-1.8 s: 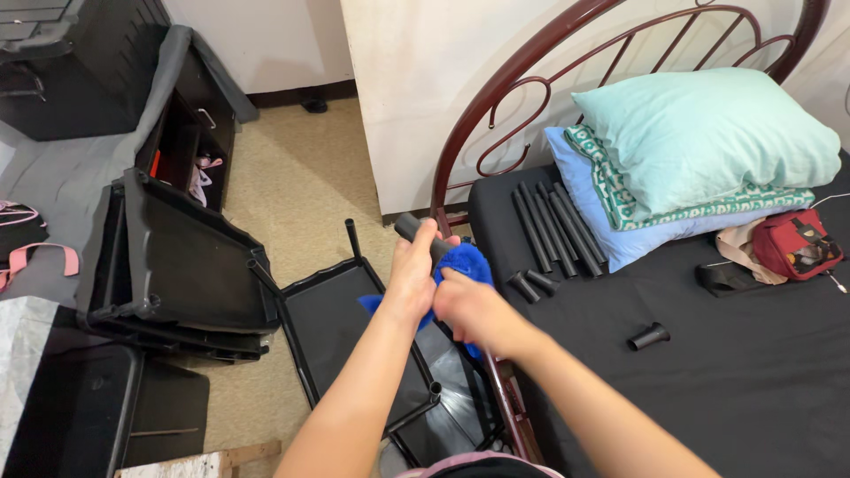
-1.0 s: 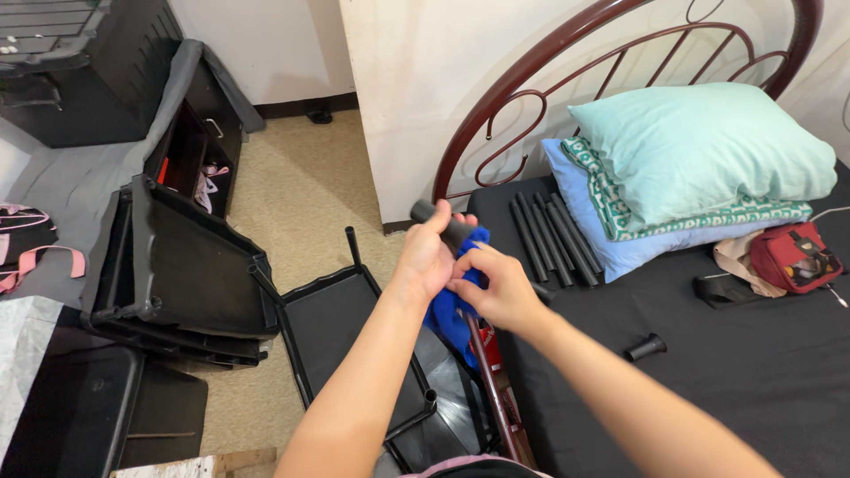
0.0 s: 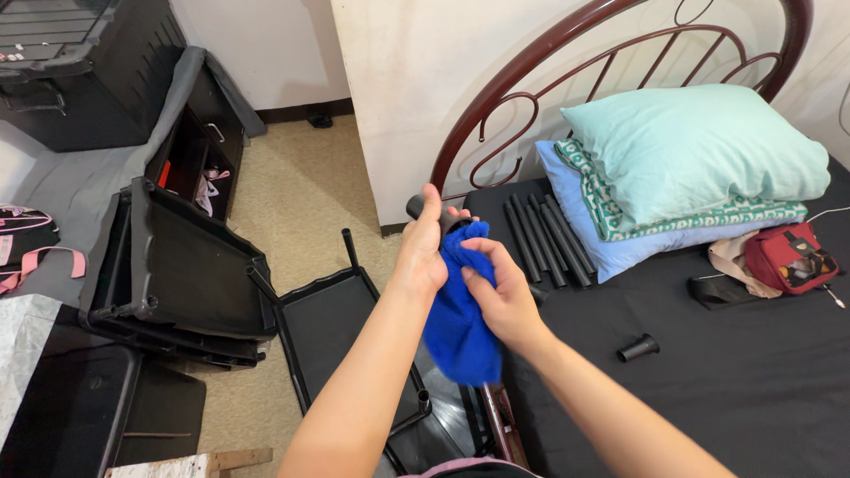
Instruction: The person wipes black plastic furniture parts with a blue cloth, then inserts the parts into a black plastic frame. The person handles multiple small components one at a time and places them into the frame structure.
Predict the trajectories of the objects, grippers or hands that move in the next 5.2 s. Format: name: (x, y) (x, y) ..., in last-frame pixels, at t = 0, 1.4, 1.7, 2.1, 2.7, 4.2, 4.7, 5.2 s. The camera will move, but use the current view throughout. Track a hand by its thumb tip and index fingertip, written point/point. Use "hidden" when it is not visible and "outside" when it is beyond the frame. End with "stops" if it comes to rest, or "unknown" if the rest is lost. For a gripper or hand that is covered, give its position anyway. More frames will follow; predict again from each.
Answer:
blue cloth: (460, 312) (444, 289) (497, 331) (487, 324) (574, 347) (451, 349) (445, 409) (419, 371)
short flared black plastic foot: (436, 215) (416, 233) (427, 243) (473, 250) (583, 311) (573, 298) stops
black plastic shelf tray with legs: (337, 345) (337, 345) (337, 345) (337, 345) (337, 345) (337, 345) (349, 344) (354, 351)
long black plastic tube: (424, 400) (424, 400) (424, 400) (424, 400) (424, 400) (424, 400) (430, 383) (408, 367)
long black plastic tube: hidden hidden hidden hidden (312, 439) (312, 439) (316, 434) (277, 431)
long black plastic tube: (262, 284) (262, 284) (262, 284) (262, 284) (262, 284) (262, 284) (269, 285) (280, 283)
left hand: (430, 191)/(448, 213) (419, 209)/(428, 221) (409, 218)/(421, 223) (484, 239)/(480, 242) (479, 315)/(470, 315) (305, 354)/(309, 355) (323, 433)/(310, 427) (310, 469)/(289, 452)
right hand: (468, 275)/(465, 250) (452, 276)/(440, 251) (493, 264)/(483, 259) (492, 269)/(493, 264) (592, 320)/(587, 321) (441, 329)/(455, 329) (436, 398)/(438, 364) (408, 359)/(414, 341)

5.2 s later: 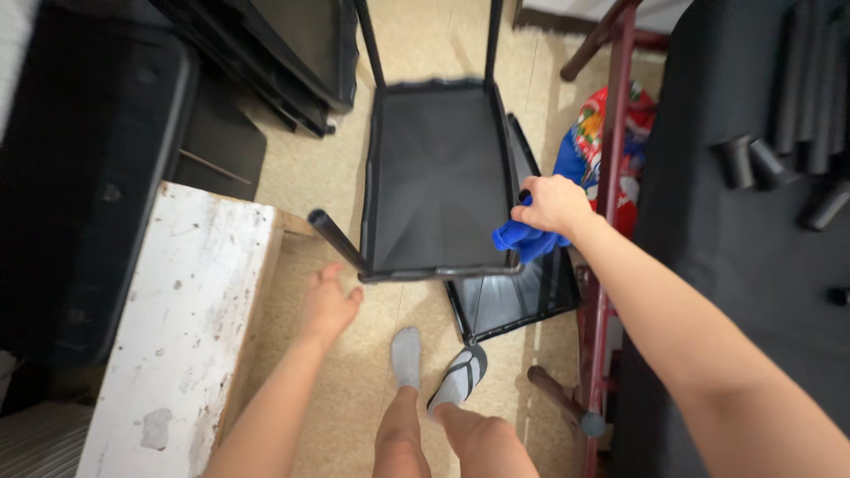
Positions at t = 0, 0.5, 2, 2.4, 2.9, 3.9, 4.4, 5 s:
blue cloth: (529, 235) (558, 197) (154, 285) stops
black plastic shelf tray with legs: (438, 179) (423, 215) (396, 244) (375, 213) (402, 223) (637, 152) (507, 187) (507, 193)
long black plastic tube: (521, 226) (521, 242) (560, 245) (543, 290) (533, 266) hidden hidden outside
long black plastic tube: (339, 240) (276, 169) (310, 70) (391, 8) (521, 4) hidden hidden hidden
long black plastic tube: (369, 42) (395, 80) (397, 127) hidden hidden hidden (635, 212) (572, 229)
left hand: (360, 291)/(338, 264) (407, 320)/(421, 260) (406, 258)/(415, 250) (371, 210)/(391, 210) (418, 210)/(390, 206) (813, 131)/(692, 128) (703, 64)/(527, 84) (607, 151)/(526, 137)
right hand: (518, 215)/(530, 196) (542, 135)/(553, 120) (514, 222)/(471, 196) (536, 316)/(542, 275) (512, 277)/(528, 250) outside outside (768, 294)/(830, 258)

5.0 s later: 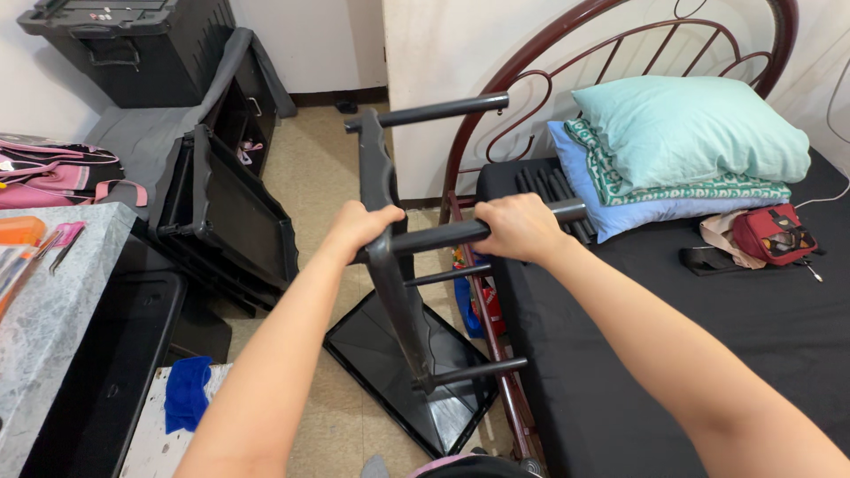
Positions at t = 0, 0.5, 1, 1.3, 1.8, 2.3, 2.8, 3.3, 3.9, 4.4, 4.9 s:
black plastic shelf tray with legs: (394, 259) (410, 252) (410, 242) (405, 240) (415, 241) (417, 240) (417, 242) (427, 230) (422, 229) stops
long black plastic tube: (491, 227) (517, 230) (513, 250) (510, 233) (526, 243) (530, 244) (533, 252) (546, 246) (538, 242) (529, 250) (523, 258)
long black plastic tube: (444, 110) (458, 107) (472, 111) (456, 105) (473, 109) (475, 108) (478, 112) (482, 106) (482, 101) (477, 103) (484, 107)
long black plastic tube: (449, 275) hidden hidden hidden hidden hidden hidden (478, 250) hidden hidden (465, 252)
left hand: (399, 214)/(379, 223) (443, 229)/(386, 194) (434, 233)/(395, 197) (435, 227)/(391, 195) (447, 234)/(404, 200) (448, 234)/(404, 199) (454, 248)/(408, 196) (456, 306)/(445, 214) (438, 295)/(421, 201) (434, 301)/(416, 206) (430, 303)/(419, 202)
right hand: (475, 243)/(486, 223) (506, 251)/(509, 233) (483, 284)/(488, 269) (474, 270)/(476, 243) (496, 278)/(499, 244) (504, 276)/(504, 235) (510, 282)/(517, 248) (547, 278)/(553, 260) (545, 273)/(546, 251) (539, 279)/(546, 256) (533, 292)/(542, 276)

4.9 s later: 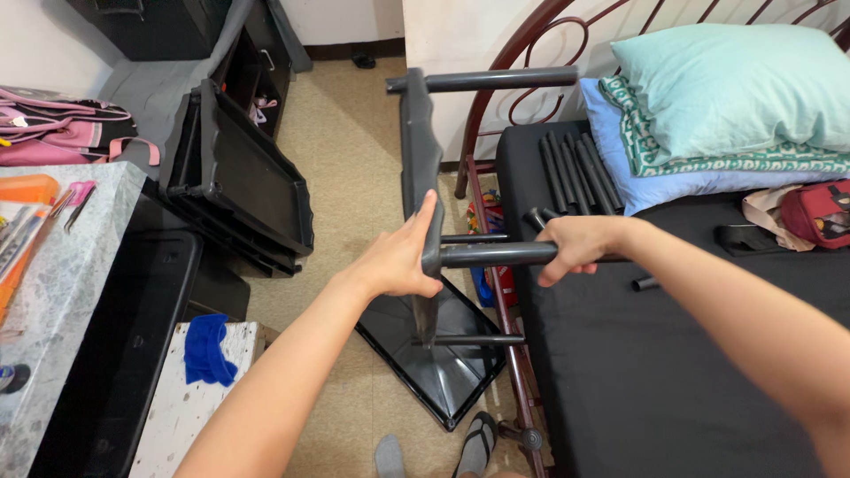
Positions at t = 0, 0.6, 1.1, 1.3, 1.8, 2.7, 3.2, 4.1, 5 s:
black plastic shelf tray with legs: (422, 212) (418, 209) (407, 208) (410, 209) (433, 182) (452, 239) (412, 290) (402, 309) (402, 316)
long black plastic tube: (534, 252) (535, 236) (521, 242) (558, 239) (607, 300) (622, 315) stops
long black plastic tube: (501, 80) (492, 72) (474, 70) (478, 71) (494, 56) (538, 111) (524, 162) (531, 192) (524, 190)
long black plastic tube: (474, 239) (470, 236) (467, 233) (466, 232) (489, 214) (476, 233) (470, 241) (474, 242) (474, 248)
left hand: (435, 291)/(426, 185) (427, 282)/(418, 184) (422, 276)/(410, 178) (414, 279)/(402, 181) (450, 243)/(430, 154) (455, 243)/(421, 188) (443, 219)/(397, 166) (432, 243)/(395, 180) (429, 249)/(390, 188)
right hand: (544, 283)/(555, 266) (552, 264)/(559, 241) (532, 271)/(547, 255) (555, 265)/(564, 264) (590, 314)/(609, 303) (437, 209)/(476, 168) (516, 219)/(519, 177) (508, 214)/(524, 191) (509, 225)/(520, 178)

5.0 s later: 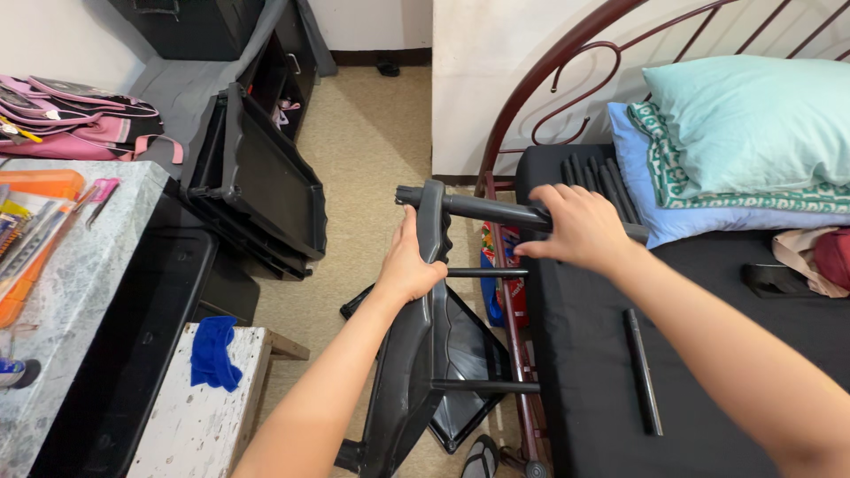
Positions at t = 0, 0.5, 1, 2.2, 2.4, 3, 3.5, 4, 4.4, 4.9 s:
black plastic shelf tray with legs: (409, 339) (406, 341) (401, 338) (443, 311) (427, 335) (422, 351) (392, 276) (404, 269) (376, 281) (376, 310)
long black plastic tube: (545, 219) (537, 226) (529, 251) (632, 380) stops
long black plastic tube: (487, 272) (486, 270) (475, 273) (510, 271) (500, 280) (447, 273) (337, 109) (471, 34) (570, 94) (559, 173)
left hand: (440, 270)/(403, 204) (435, 267)/(399, 204) (428, 267)/(392, 205) (482, 230)/(438, 169) (467, 253)/(419, 197) (376, 303)/(389, 265) (387, 210)/(341, 211) (439, 319)/(393, 259) (414, 209)/(345, 150) (403, 258)/(373, 187)
right hand: (525, 251)/(540, 203) (540, 259)/(556, 242) (520, 273)/(537, 270) (589, 318)/(605, 313) (528, 243)/(525, 240) (408, 200)/(406, 207) (404, 338)/(375, 272) (383, 207)/(407, 198) (343, 271)/(381, 253) (507, 228)/(496, 168)

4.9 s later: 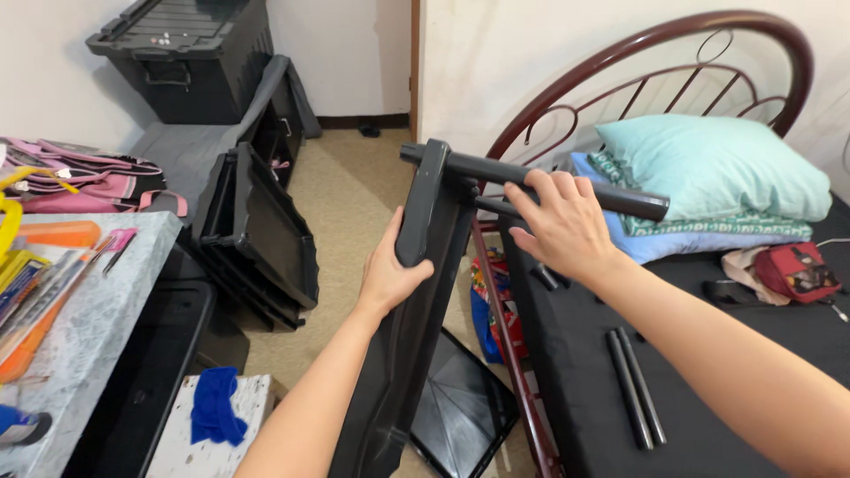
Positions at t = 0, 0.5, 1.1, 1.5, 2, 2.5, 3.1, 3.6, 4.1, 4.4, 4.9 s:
black plastic shelf tray with legs: (405, 312) (432, 325) (463, 290) (463, 305) (475, 313) (485, 299) (481, 310) (466, 309) (460, 330) (457, 334) (464, 317)
long black plastic tube: (558, 186) (556, 225) (605, 251) (594, 260) (605, 267) (609, 281) (597, 282) (581, 283) (571, 268) (594, 278) (594, 339)
left hand: (425, 267)/(396, 209) (444, 239)/(415, 209) (506, 223)/(470, 200) (509, 231)/(472, 211) (521, 237)/(484, 216) (521, 242)/(489, 218) (519, 256)/(479, 228) (502, 259)/(464, 235) (496, 260)/(458, 242) (482, 259)/(443, 241) (473, 264)/(433, 249)
right hand: (517, 234)/(509, 183) (531, 233)/(549, 218) (586, 279)/(608, 243) (586, 286)/(608, 255) (607, 300)/(623, 282) (610, 318)/(614, 313) (604, 311)/(616, 318) (603, 316)/(605, 315) (587, 309)/(608, 260) (611, 307)/(621, 318) (599, 370)/(615, 351)

